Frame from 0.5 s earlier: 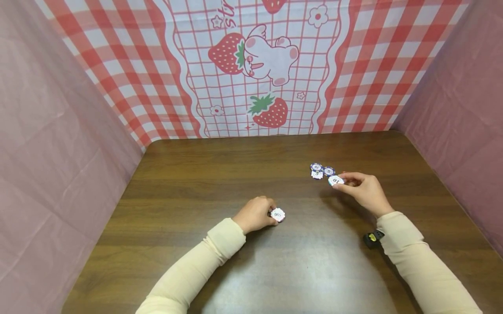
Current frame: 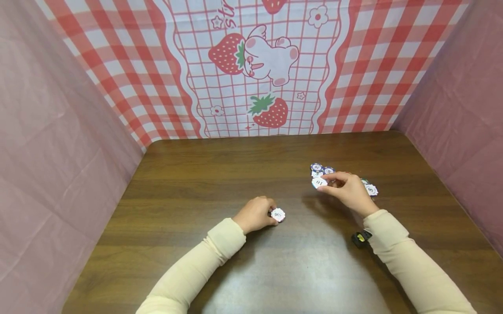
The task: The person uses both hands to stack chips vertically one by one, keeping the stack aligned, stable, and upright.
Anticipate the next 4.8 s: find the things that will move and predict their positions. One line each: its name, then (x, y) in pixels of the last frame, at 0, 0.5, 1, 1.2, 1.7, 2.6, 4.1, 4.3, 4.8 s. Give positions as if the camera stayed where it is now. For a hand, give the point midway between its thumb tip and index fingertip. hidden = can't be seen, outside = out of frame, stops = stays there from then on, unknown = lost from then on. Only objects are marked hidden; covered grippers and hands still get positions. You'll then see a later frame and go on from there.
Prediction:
light blue and white 10 poker chip: (319, 183) (302, 186) (291, 194) (287, 198) (282, 206) (279, 211) stops
right hand: (323, 184) (307, 188) (295, 195) (291, 199) (285, 206) (283, 212) (282, 213) (284, 207) (298, 195)

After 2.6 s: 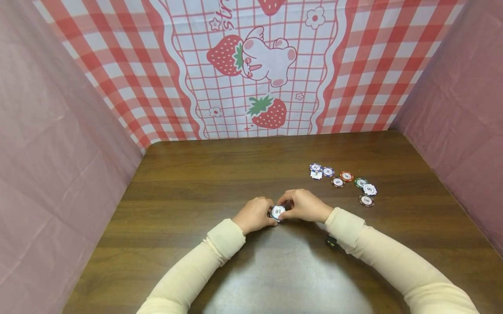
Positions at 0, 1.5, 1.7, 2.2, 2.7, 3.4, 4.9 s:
right hand: (282, 212) (281, 213) (283, 207) (297, 195) (325, 186) (360, 182) (372, 197)

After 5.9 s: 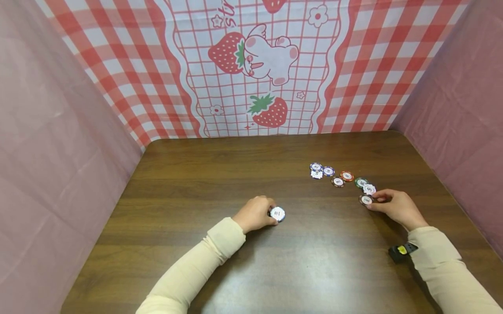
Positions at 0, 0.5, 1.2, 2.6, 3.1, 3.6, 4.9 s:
black-rimmed poker chip: (366, 200) (366, 200) (365, 200) (349, 189) (328, 185) (311, 187) (281, 208)
right hand: (372, 201) (370, 200) (369, 200) (355, 190) (334, 187) (316, 189) (287, 207)

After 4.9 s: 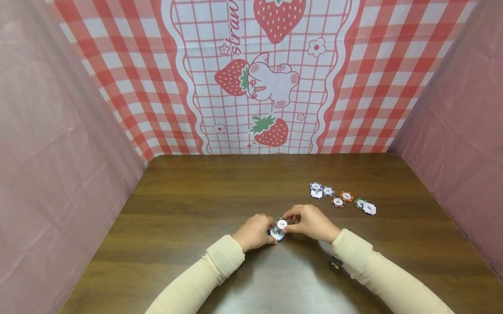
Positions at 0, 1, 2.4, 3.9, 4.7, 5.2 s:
right hand: (287, 224) (283, 231) (283, 232) (323, 196) (373, 188) (381, 196)

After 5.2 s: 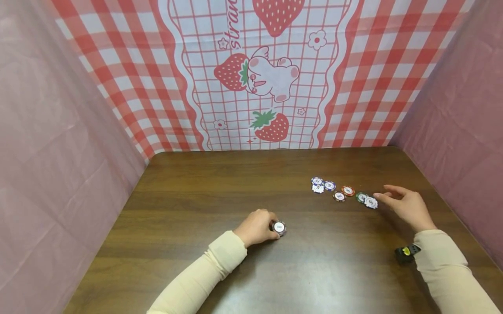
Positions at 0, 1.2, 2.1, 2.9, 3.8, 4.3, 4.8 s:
white 5 poker chip: (371, 202) (371, 202) (371, 202) (364, 190) (338, 186) (320, 192) (305, 200)
right hand: (383, 190) (373, 205) (374, 204) (369, 192) (343, 190) (326, 193) (310, 202)

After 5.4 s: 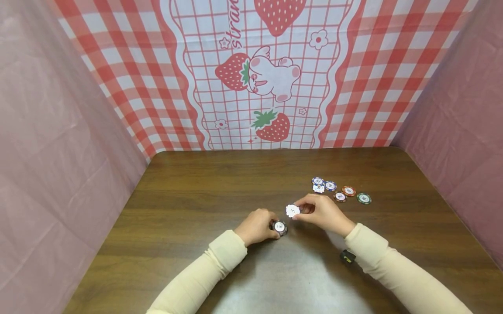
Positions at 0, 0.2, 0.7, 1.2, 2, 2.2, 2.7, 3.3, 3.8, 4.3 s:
white 5 poker chip: (292, 210) (289, 214) (286, 220) (284, 223) (281, 225) stops
right hand: (298, 212) (295, 215) (291, 221) (289, 223) (286, 225) (286, 227) (285, 228) (285, 228) (289, 214) (311, 192)

